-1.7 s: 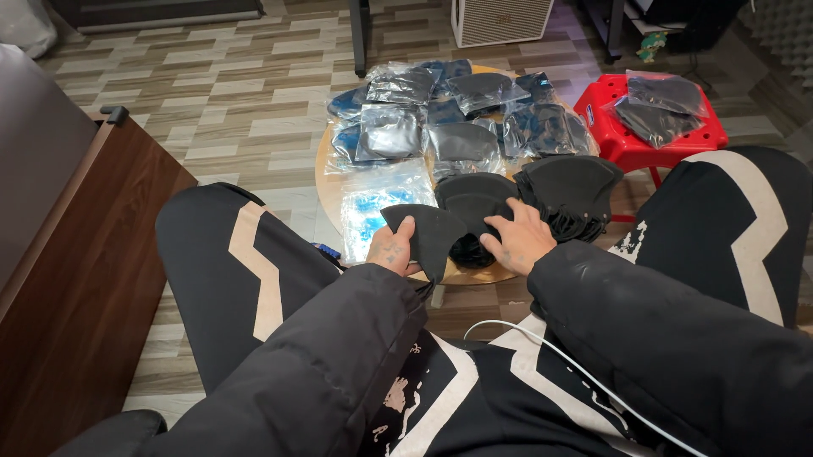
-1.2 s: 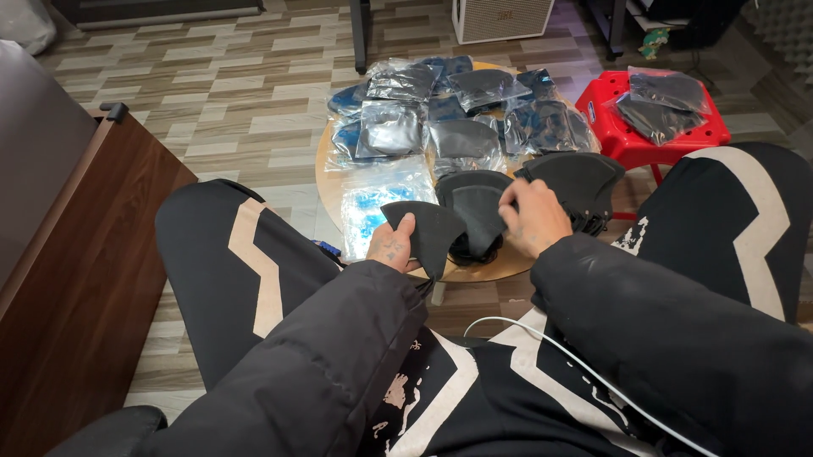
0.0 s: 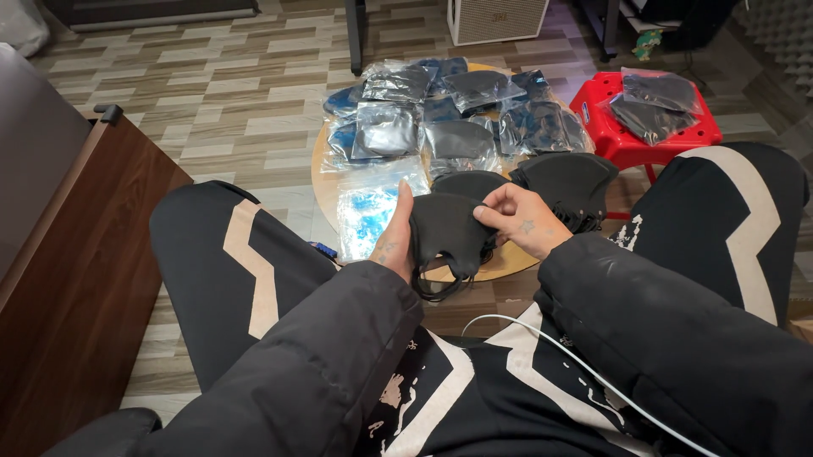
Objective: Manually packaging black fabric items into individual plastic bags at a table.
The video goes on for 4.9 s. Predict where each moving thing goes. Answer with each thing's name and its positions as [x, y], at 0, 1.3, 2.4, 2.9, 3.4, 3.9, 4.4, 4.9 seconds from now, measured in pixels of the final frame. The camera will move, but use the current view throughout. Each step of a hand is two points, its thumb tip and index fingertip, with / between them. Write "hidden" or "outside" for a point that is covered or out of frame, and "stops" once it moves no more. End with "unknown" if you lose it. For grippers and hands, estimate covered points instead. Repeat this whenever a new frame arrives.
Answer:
stack of black face masks: [445, 228] [417, 220] [426, 224] [417, 216] [436, 221] [446, 226] [456, 227] [456, 223]
black face mask: [469, 183] [469, 183] [473, 199] [488, 190] [446, 219] [449, 224] [456, 227] [456, 223]
left hand: [419, 171]/[437, 200] [402, 212]/[396, 218] [414, 213]/[401, 220] [397, 208]/[385, 219] [431, 200]/[425, 205] [433, 196]/[430, 213] [408, 181]/[432, 177] [398, 181]/[438, 194]
right hand: [478, 213]/[485, 210] [484, 214]/[486, 206] [493, 209]/[502, 211] [526, 182]/[524, 175] [479, 214]/[481, 207] [481, 206]/[480, 210] [476, 202]/[468, 219] [474, 195]/[469, 210]

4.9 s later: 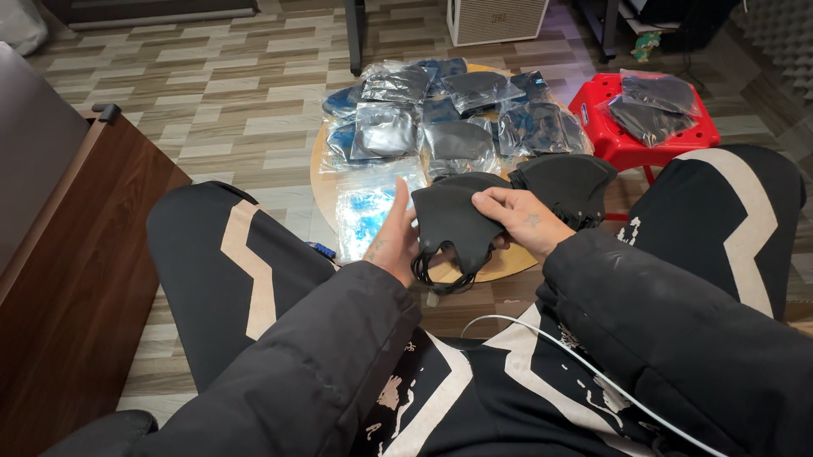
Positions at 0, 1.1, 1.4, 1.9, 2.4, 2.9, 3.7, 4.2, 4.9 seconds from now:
stack of black face masks: [455, 225] [423, 224] [423, 223] [404, 213] [433, 220] [445, 224] [456, 226] [422, 224] [427, 226]
black face mask: [473, 180] [471, 199] [470, 202] [500, 177] [444, 215] [447, 223] [456, 226] hidden hidden
left hand: [397, 183]/[437, 196] [412, 217]/[402, 222] [412, 217]/[402, 222] [391, 207]/[379, 211] [429, 201]/[420, 201] [431, 202]/[428, 209] [409, 185]/[433, 186] [417, 214]/[409, 223] [415, 218]/[406, 227]
right hand: [473, 196]/[467, 212] [481, 231]/[486, 219] [490, 216]/[496, 216] [541, 177]/[539, 168] [484, 207]/[483, 196] [482, 213]/[483, 213] [475, 204]/[470, 220] [485, 219]/[486, 210] [482, 230]/[485, 221]

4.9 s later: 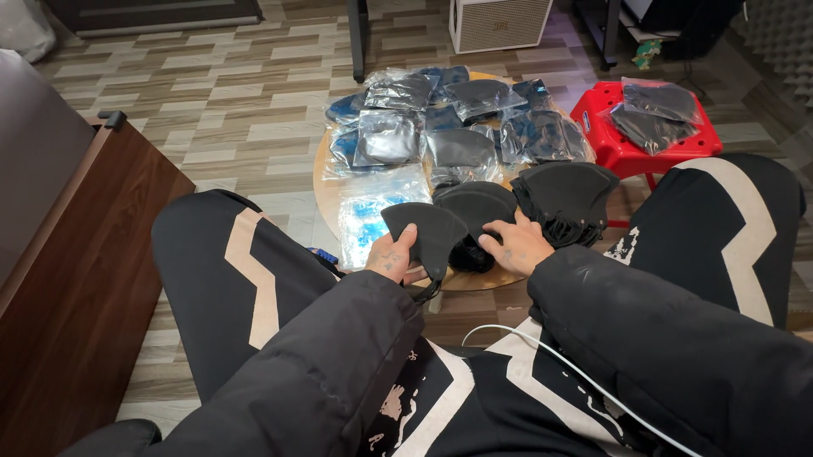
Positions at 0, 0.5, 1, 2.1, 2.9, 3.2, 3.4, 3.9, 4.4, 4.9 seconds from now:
stack of black face masks: [429, 232] [423, 227] [432, 224] [455, 231] [451, 237] [423, 231] [429, 230] [432, 232] [432, 232] [405, 222]
black face mask: [478, 207] [491, 195] [453, 227] [455, 231] [451, 237] hidden hidden hidden hidden hidden
black face mask: hidden hidden hidden hidden [470, 197] [470, 197] [470, 197] [474, 209] [474, 217] [473, 241]
left hand: [417, 225]/[409, 233] [413, 219]/[404, 227] [428, 211]/[422, 212] [405, 188]/[426, 182] [453, 218]/[446, 228] [412, 222]/[400, 228] [423, 217]/[410, 222] [425, 220]/[410, 224] [422, 222]/[410, 225] [387, 223]/[375, 226]
right hand: [484, 237]/[487, 228] [527, 188]/[528, 172] [485, 214]/[483, 211] [479, 209]/[472, 222] [471, 206]/[468, 222] [484, 224]/[484, 213] [479, 235]/[482, 212] [476, 244]/[483, 228] [495, 220]/[500, 218] [493, 218]/[489, 208]

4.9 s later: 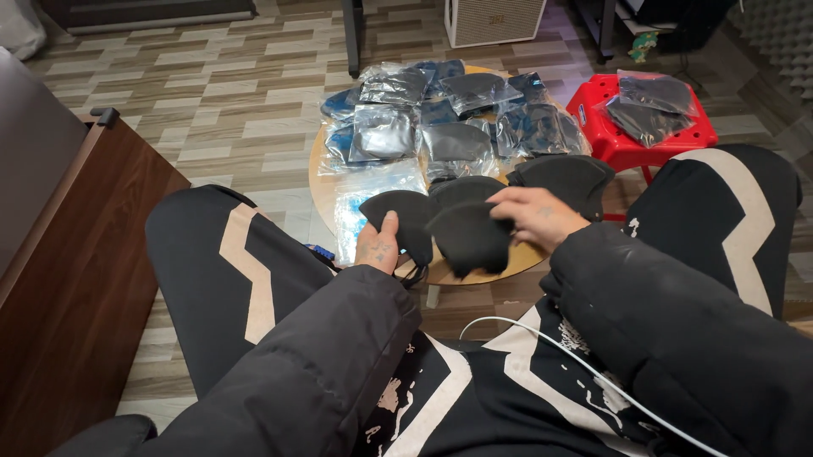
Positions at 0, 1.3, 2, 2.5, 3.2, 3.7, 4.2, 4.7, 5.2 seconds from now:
stack of black face masks: [401, 218] [455, 235] [453, 236] [430, 234] [432, 236] [427, 232] [410, 224] [437, 232] [449, 237]
black face mask: [470, 236] [455, 235] [453, 236] hidden hidden hidden hidden hidden hidden
black face mask: [466, 188] [466, 188] [466, 188] [466, 188] [471, 203] [479, 203] [466, 211] [448, 228] [451, 236]
left hand: [384, 219]/[372, 222] [416, 191]/[431, 191] [448, 213]/[447, 223] [425, 219]/[410, 221] [420, 223]/[405, 227] [413, 219]/[399, 223] [404, 213]/[390, 220] [441, 202]/[432, 211] [436, 210]/[434, 220]
right hand: [490, 214]/[486, 203] [474, 208]/[473, 227] [468, 201]/[465, 223] [479, 233]/[486, 209] [485, 234]/[492, 223] [516, 199]/[512, 190] [496, 203]/[494, 196] [479, 220]/[478, 215] [467, 212]/[468, 223]

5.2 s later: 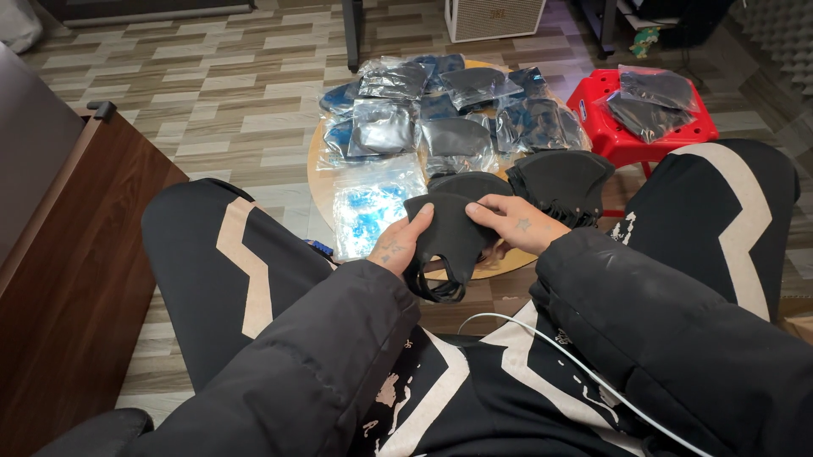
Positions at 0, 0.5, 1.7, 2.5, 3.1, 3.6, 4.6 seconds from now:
stack of black face masks: [447, 231] [451, 225] [431, 227] [430, 230] [414, 223] [430, 226] [450, 226]
black face mask: [469, 183] [469, 183] [469, 183] [469, 199] [472, 194] [448, 226] [451, 227]
left hand: [434, 204]/[432, 214] [407, 185]/[432, 180] [413, 214]/[401, 220] [410, 219]/[397, 224] [396, 211]/[381, 220] [413, 210]/[403, 212] [405, 175]/[431, 180]
right hand: [465, 206]/[466, 217] [465, 198]/[459, 220] [477, 234]/[483, 215] [494, 208]/[501, 205] [506, 190]/[504, 184] [475, 212]/[474, 212] [469, 200]/[469, 220]

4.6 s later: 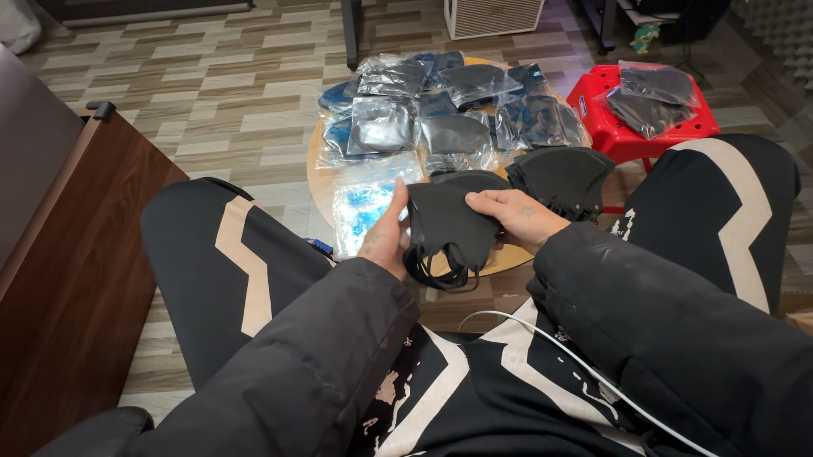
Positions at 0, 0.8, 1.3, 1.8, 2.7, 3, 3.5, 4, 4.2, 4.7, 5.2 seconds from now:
stack of black face masks: [450, 223] [456, 225] [444, 229] [433, 227] [433, 229] [432, 229] [419, 220] [435, 227] [441, 227] [451, 231] [455, 227]
black face mask: hidden [468, 183] [468, 183] [468, 183] [470, 193] [466, 196] [489, 179] [446, 224] [449, 225] [453, 232] [457, 227]
left hand: [404, 172]/[431, 178] [408, 182]/[427, 178] [443, 213]/[431, 218] [412, 216]/[396, 221] [412, 217]/[394, 220] [411, 217]/[395, 220] [397, 211]/[376, 217] [429, 203]/[414, 204] [433, 200]/[423, 205] [445, 197]/[439, 209] [408, 185]/[426, 182]
right hand: [469, 197]/[469, 218] [469, 191]/[466, 214] [471, 190]/[470, 207] [478, 231]/[483, 209] [480, 224]/[488, 212] [489, 209]/[498, 206] [533, 171]/[529, 167] [475, 208]/[477, 202] [475, 210]/[478, 206] [464, 202]/[464, 215] [468, 193]/[460, 212]

